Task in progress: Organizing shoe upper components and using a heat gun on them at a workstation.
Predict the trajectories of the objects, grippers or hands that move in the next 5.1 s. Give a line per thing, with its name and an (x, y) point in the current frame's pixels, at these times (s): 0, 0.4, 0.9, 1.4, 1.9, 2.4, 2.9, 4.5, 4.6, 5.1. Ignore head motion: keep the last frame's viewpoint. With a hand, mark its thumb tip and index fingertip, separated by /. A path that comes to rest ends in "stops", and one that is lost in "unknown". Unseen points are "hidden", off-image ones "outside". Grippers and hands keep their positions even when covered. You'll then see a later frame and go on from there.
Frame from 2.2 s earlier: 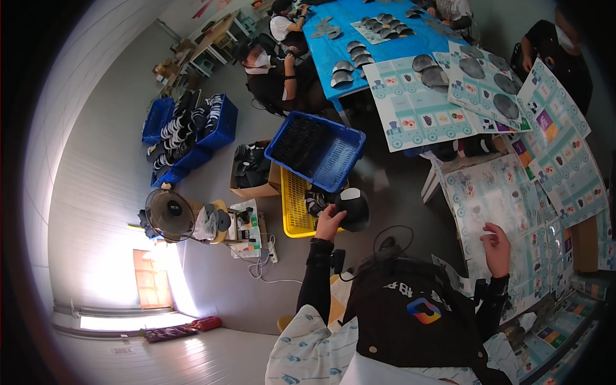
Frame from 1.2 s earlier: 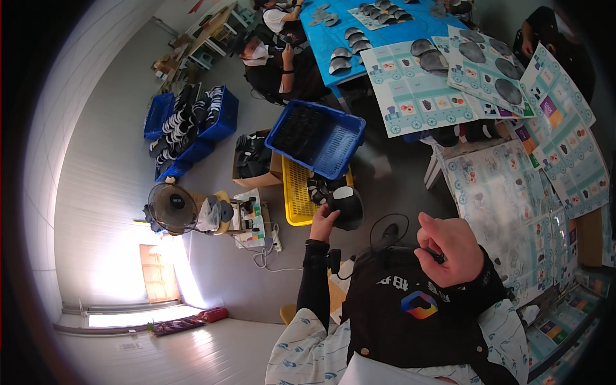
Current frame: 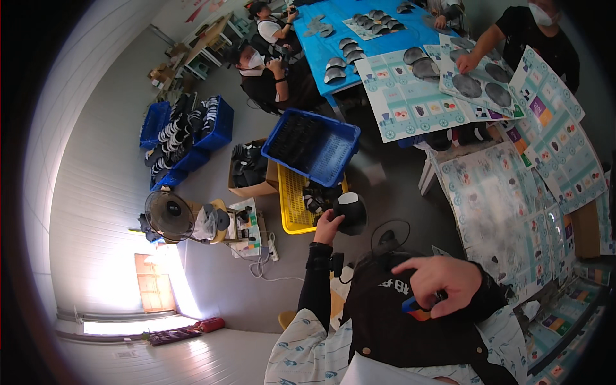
black shoe upper piece with white patch: (350, 213) (353, 212) (353, 214) (354, 216) (354, 216) (357, 217) (361, 214) (365, 196) (365, 195) (385, 185)
left hand: (342, 213)/(340, 208) (345, 212)/(343, 208) (344, 216)/(342, 209) (345, 216)/(343, 211) (346, 216)/(343, 213) (349, 217)/(346, 213) (353, 215)/(351, 211) (357, 193)/(355, 190) (357, 193)/(355, 190) (382, 185)/(380, 182)
right hand: (428, 314)/(435, 303) (434, 294)/(413, 282) (480, 232)/(412, 218) (478, 238)/(415, 220) (472, 243)/(417, 226) (470, 249)/(420, 232) (462, 252)/(434, 228) (483, 211)/(474, 206) (484, 212)/(475, 206) (489, 269)/(490, 269)

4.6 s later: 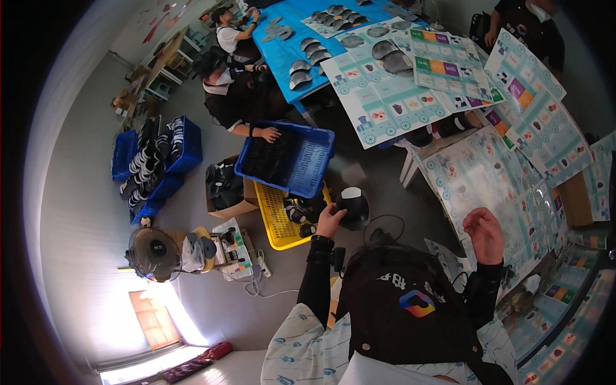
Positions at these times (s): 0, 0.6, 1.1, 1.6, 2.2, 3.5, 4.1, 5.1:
black shoe upper piece with white patch: (353, 208) (379, 194) (454, 206) (487, 209) (486, 210) (487, 210) (491, 212) (489, 207)
black and red gun tool with hose: hidden (505, 272) (506, 270) (514, 257) (506, 216) (508, 223) (514, 227) (513, 213)
left hand: (344, 207)/(342, 204) (370, 195)/(366, 191) (439, 201)/(436, 200) (478, 204)/(476, 199) (473, 202)/(472, 204) (476, 201)/(473, 202) (481, 208)/(475, 203) (468, 183)/(467, 182)
right hand: (484, 217)/(474, 212) (488, 258)/(488, 257) (491, 280)/(505, 276) (503, 265)/(503, 262) (495, 226)/(495, 227) (494, 231)/(492, 232) (497, 238)/(496, 239) (493, 222)/(493, 220)

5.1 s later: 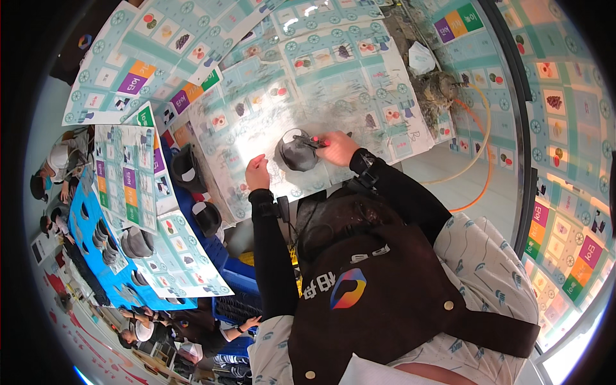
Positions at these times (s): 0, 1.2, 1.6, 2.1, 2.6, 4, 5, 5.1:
black shoe upper piece with white patch: (296, 151) (248, 192) (200, 280) (215, 295) (163, 254) (155, 247) stops
black and red gun tool with hose: (310, 142) (398, 142) (415, 106) (417, 115) stops
large teal picture board: (176, 256) (176, 256) (176, 256) (176, 256) (172, 264) (176, 258) (178, 266) (179, 273)
teal board with green, orange and purple labels: (126, 176) (126, 176) (126, 176) (126, 176) (125, 178) (129, 186) (132, 178) (132, 188)
left hand: (265, 157)/(264, 153) (235, 200)/(229, 203) (194, 290)/(194, 291) (214, 306)/(213, 307) (160, 259)/(159, 258) (207, 278)/(209, 275) (207, 279)/(205, 274) (209, 283)/(209, 275)
right hand: (318, 151)/(316, 141) (400, 147)/(391, 141) (412, 114)/(418, 104) (177, 227)/(166, 224) (159, 220)/(158, 219) (166, 217)/(152, 208) (167, 205)/(160, 202) (170, 210)/(164, 208)

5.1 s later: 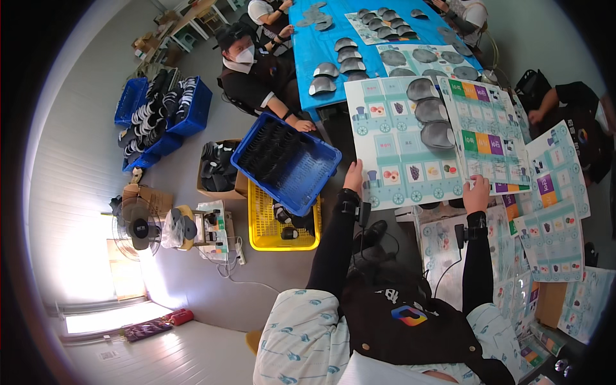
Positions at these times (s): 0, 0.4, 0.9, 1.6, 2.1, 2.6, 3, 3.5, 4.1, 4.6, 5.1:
left hand: (360, 159)/(363, 158) (313, 215)/(318, 215) (275, 210)/(282, 209) (312, 230)/(315, 226) (346, 288)/(350, 279) (317, 270)/(316, 270) (314, 265)/(315, 266) (314, 268)/(314, 269) (316, 268)/(317, 267) (330, 289)/(323, 293) (322, 282)/(320, 286)
right hand: (471, 182)/(476, 179) (464, 219)/(466, 217) (421, 245)/(422, 245) (423, 283)/(424, 283) (434, 294)/(436, 294) (404, 311)/(406, 308) (333, 356)/(348, 354) (335, 363)/(349, 339) (362, 336)/(370, 319) (329, 303)/(336, 293) (327, 280)/(324, 280)

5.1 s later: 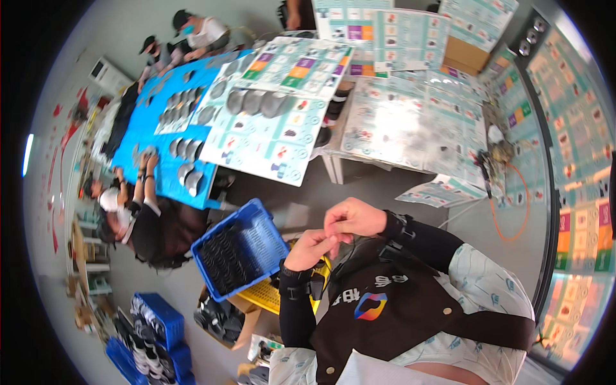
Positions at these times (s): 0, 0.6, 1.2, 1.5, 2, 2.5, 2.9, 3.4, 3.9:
black and red gun tool with hose: (482, 164) (482, 164) (482, 164) (482, 164) (482, 164) (482, 164) (486, 162) (488, 164) (430, 125)
black shoe upper piece with white patch: (322, 137) (329, 132) (342, 140) (361, 157) (400, 152) (421, 147) (390, 161) (398, 141) (410, 134)
left hand: (335, 235)/(341, 242) (293, 233)/(297, 236) (312, 196)/(306, 198) (359, 162)/(351, 155) (392, 156)/(382, 157) (411, 152)/(403, 149) (383, 157)/(375, 160) (391, 141)/(385, 141) (402, 135)/(397, 135)
right hand: (331, 226)/(331, 230) (324, 135)/(327, 128) (343, 142)/(342, 133) (362, 161)/(361, 149) (403, 156)/(410, 158) (422, 151)/(427, 154) (474, 173)/(482, 168) (486, 174)/(490, 167) (432, 134)/(430, 133)

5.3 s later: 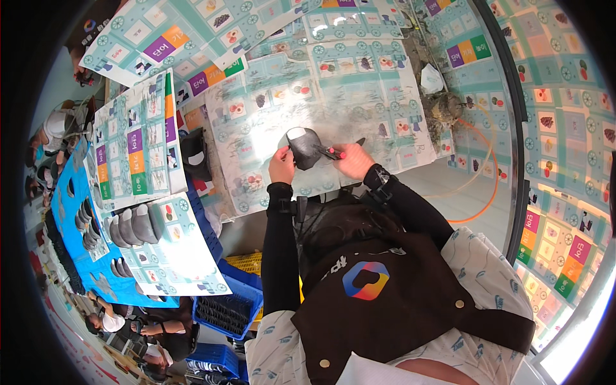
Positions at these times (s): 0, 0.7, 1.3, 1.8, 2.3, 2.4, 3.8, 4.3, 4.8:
black and red gun tool with hose: (330, 152) (339, 153) (339, 152) (336, 143) (337, 142) (337, 142) (338, 142) (336, 151) (334, 155)

